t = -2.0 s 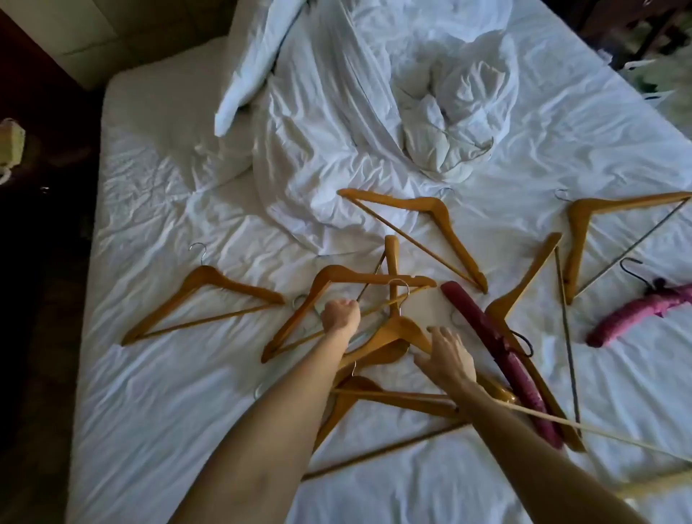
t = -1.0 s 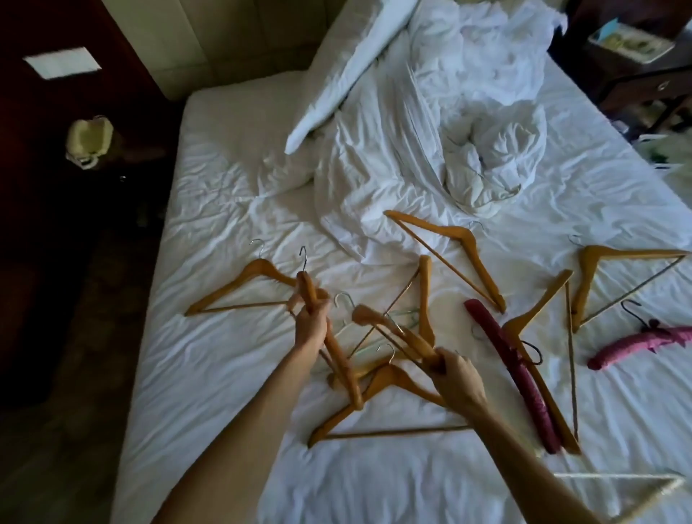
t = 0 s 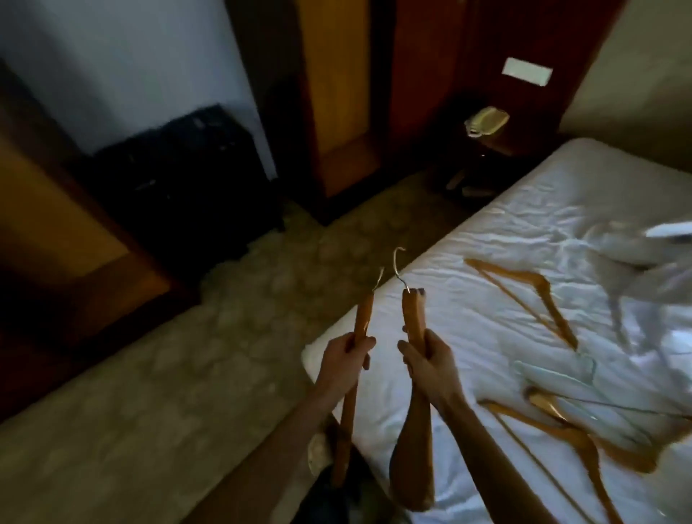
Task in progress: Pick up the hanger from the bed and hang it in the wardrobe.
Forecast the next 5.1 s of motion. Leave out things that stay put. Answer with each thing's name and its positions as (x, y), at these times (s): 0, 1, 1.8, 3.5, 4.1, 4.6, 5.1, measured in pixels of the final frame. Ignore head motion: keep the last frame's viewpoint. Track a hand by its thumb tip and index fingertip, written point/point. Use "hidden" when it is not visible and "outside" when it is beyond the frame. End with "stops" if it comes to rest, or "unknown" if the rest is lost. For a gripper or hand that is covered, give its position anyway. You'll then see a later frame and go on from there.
wooden hanger: (356, 362) outside outside outside hidden hidden hidden
wide-shouldered wooden hanger: (416, 378) outside outside outside hidden hidden hidden
left hand: (371, 336)/(371, 357) outside outside outside (63, 230)/(58, 235) (60, 333)/(52, 336) (104, 362)/(99, 363)
right hand: (400, 342)/(403, 337) outside outside outside (66, 237)/(66, 241) outside (9, 487)/(20, 482)

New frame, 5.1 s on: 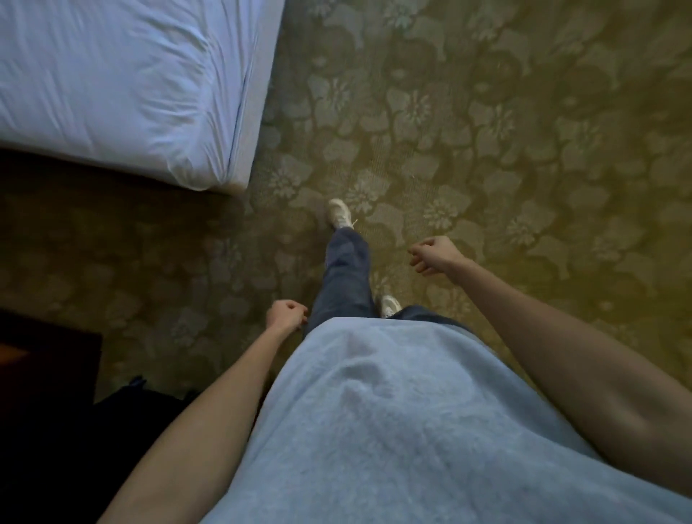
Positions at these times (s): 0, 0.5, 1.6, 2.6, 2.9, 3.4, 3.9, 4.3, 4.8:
left hand: (300, 310)/(306, 315) (294, 126)/(300, 132) outside outside outside outside outside outside outside
right hand: (416, 249)/(413, 254) (410, 61)/(409, 74) outside outside outside outside outside outside outside

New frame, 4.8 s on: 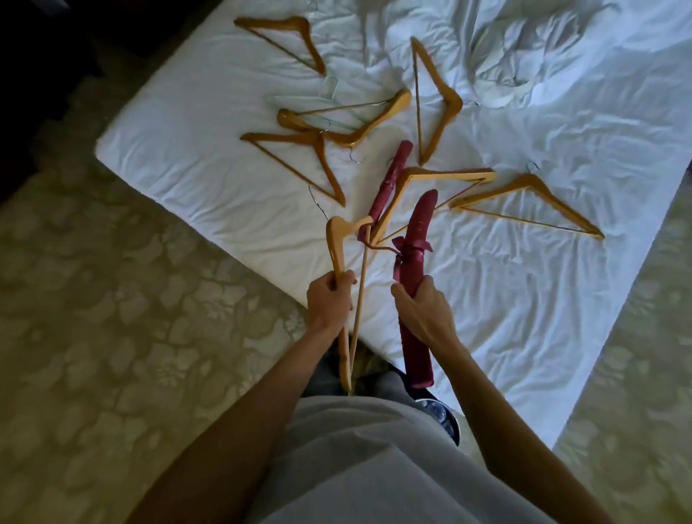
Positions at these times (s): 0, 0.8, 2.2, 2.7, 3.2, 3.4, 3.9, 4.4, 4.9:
light wooden hanger: (342, 279) (67, 321) outside outside outside outside outside outside outside
pink padded hanger with bow: (412, 270) (50, 278) outside outside outside outside outside outside outside
left hand: (348, 271)/(355, 284) (57, 315)/(62, 316) outside outside outside outside outside outside outside
right hand: (393, 287)/(406, 293) (43, 294)/(66, 301) outside outside outside outside outside outside outside

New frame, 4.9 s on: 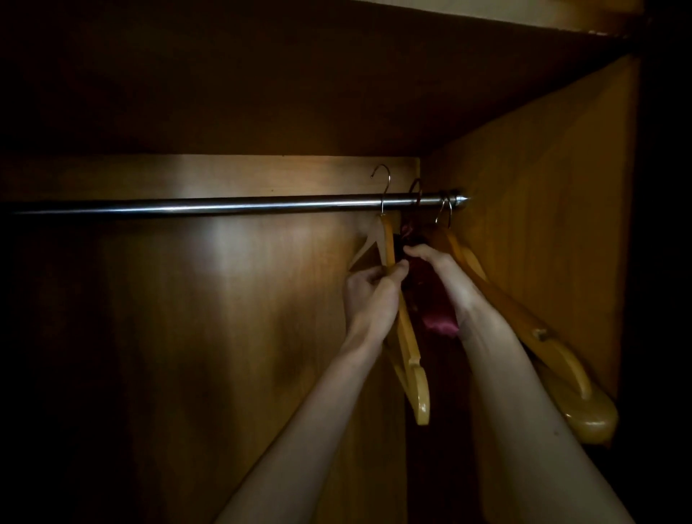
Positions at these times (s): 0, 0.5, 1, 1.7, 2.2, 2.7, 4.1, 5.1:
light wooden hanger: (398, 303) (414, 323) (430, 322) hidden hidden hidden hidden hidden
pink padded hanger with bow: (428, 290) (434, 311) (462, 320) hidden hidden hidden hidden hidden
left hand: (406, 262)/(414, 267) (424, 286)/(415, 300) (434, 516)/outside outside unknown
right hand: (404, 248)/(396, 262) (420, 282)/(410, 293) outside outside unknown

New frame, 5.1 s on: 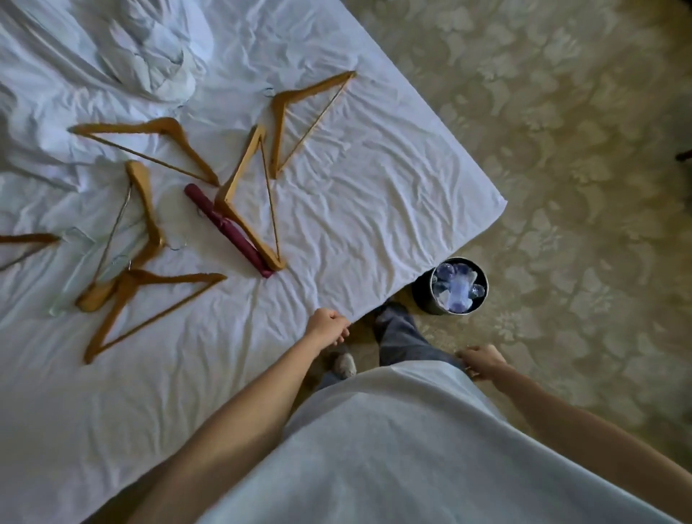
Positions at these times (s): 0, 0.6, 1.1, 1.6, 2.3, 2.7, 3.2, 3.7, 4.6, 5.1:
dark red padded hanger: (228, 229) (228, 229) (228, 229) (226, 232) (241, 250) (249, 308) outside outside outside outside
wooden hanger: (296, 108) (296, 108) (296, 108) (304, 108) (295, 198) (271, 257) (235, 500) outside outside hidden
left hand: (343, 322)/(346, 332) (278, 256)/(286, 258) (227, 230)/(223, 242) (238, 230)/(238, 238) (247, 233)/(255, 246) (254, 286)/(253, 293) (233, 523)/(242, 516) outside outside outside
right hand: (462, 360)/(463, 369) (330, 206)/(331, 212) (288, 151)/(292, 157) (283, 129)/(296, 130) (278, 195)/(284, 202) (256, 268)/(264, 273) outside/(236, 522) outside outside unknown

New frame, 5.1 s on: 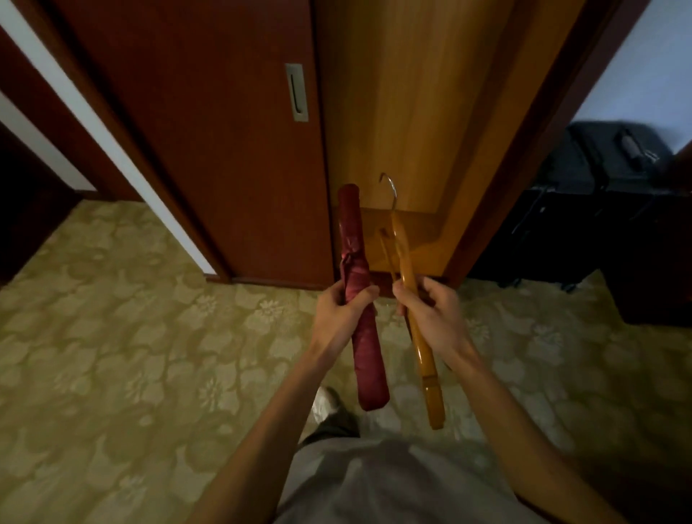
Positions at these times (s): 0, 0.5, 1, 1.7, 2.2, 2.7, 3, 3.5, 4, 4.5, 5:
dark red padded hanger: (359, 292) (347, 134) outside outside outside outside outside outside hidden hidden hidden
wooden hanger: (412, 300) (388, 138) outside outside outside outside outside outside hidden hidden hidden
left hand: (376, 289)/(370, 299) (364, 132)/(361, 141) outside outside outside outside outside (473, 19)/(473, 27) (427, 195)/(425, 195) (382, 288)/(377, 286) (405, 394)/(398, 389)
right hand: (395, 283)/(394, 295) (380, 132)/(377, 148) outside outside outside outside outside outside (428, 204)/(425, 204) (316, 330)/(313, 326) (298, 412)/(298, 404)

